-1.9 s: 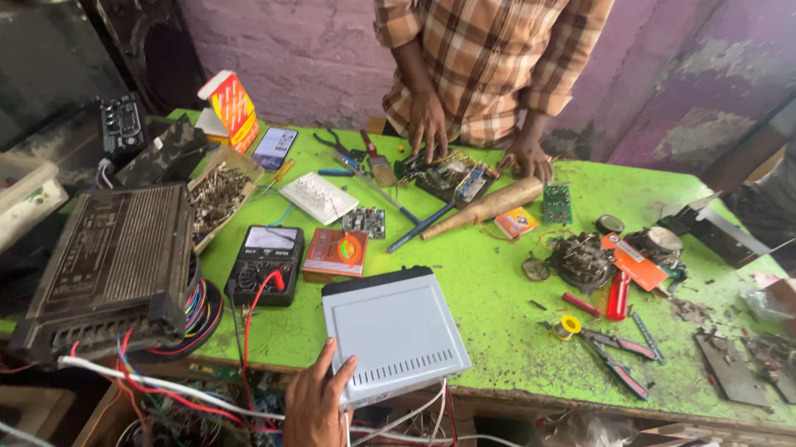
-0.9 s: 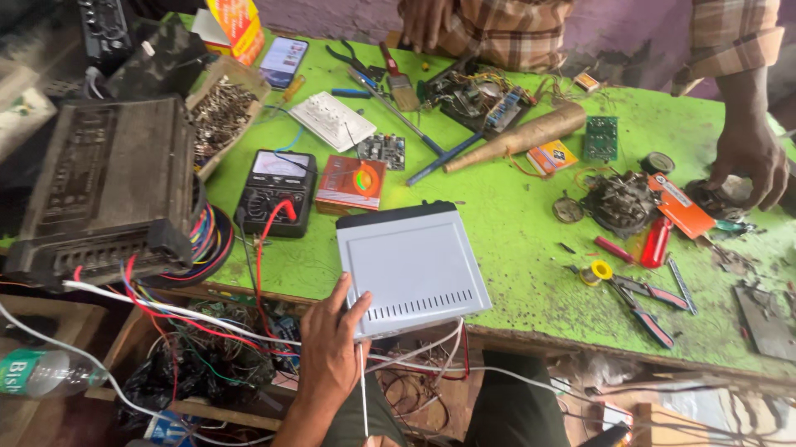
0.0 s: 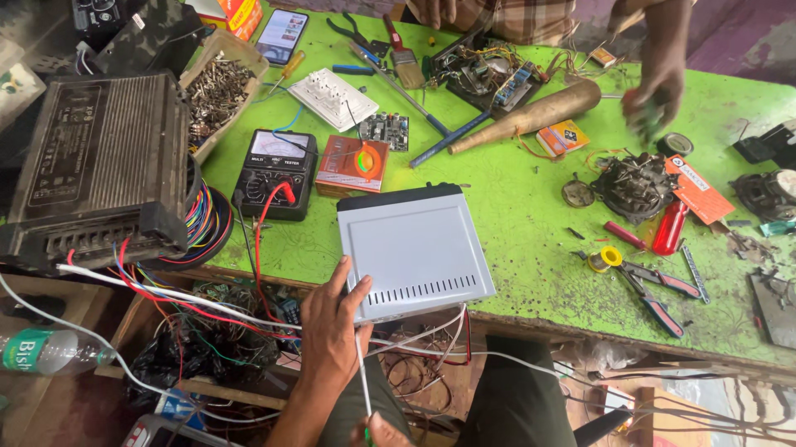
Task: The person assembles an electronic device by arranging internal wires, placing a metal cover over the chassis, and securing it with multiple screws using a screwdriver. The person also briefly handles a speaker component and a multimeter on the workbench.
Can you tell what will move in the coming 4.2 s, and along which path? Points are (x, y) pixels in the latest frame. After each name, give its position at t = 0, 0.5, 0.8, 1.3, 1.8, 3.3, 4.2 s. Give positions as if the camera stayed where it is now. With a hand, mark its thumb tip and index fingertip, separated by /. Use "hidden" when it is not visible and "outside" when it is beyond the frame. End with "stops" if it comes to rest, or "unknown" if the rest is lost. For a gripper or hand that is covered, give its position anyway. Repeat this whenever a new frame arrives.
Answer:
grey metal car stereo unit: (414, 253) (408, 258) (390, 266) (400, 259) (405, 265) (411, 261) (416, 257)
green-handled screwdriver: (367, 422) (556, 247) (545, 243) (532, 240) (533, 258) stops
left hand: (373, 322)/(366, 279) (421, 207)/(407, 181) (435, 188)/(420, 191) (452, 193)/(447, 192) (458, 200)/(428, 195) (449, 195)/(447, 191) (438, 154)/(440, 171)
right hand: (351, 407)/(350, 398) (545, 255)/(560, 229) (535, 254)/(549, 236) (529, 244)/(536, 242) (472, 152)/(480, 150) (462, 179)/(467, 177) (438, 187)/(446, 202)

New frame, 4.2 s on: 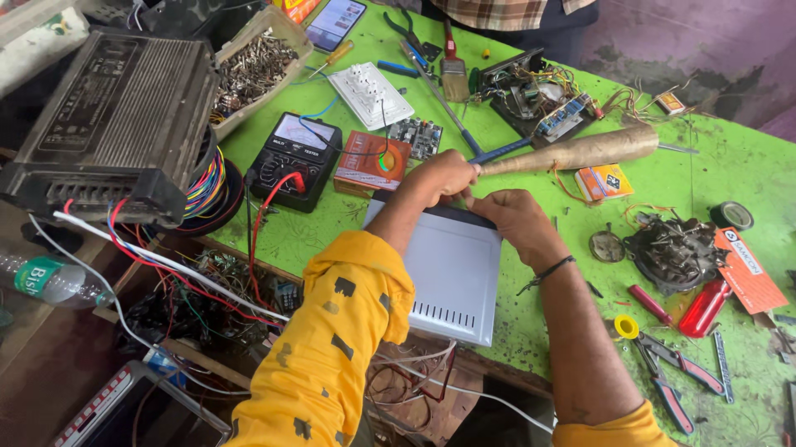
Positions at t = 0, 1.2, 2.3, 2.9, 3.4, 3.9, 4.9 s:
left hand: (478, 169)/(477, 186) (490, 192)/(478, 202) (457, 211)/(471, 212) (493, 194)/(480, 205) (501, 190)/(489, 199) (496, 184)/(482, 192) (500, 189)/(482, 198)
right hand: (470, 202)/(476, 220) (492, 216)/(485, 211) (490, 202)/(486, 219) (496, 214)/(488, 215) (488, 214)/(483, 218) stops

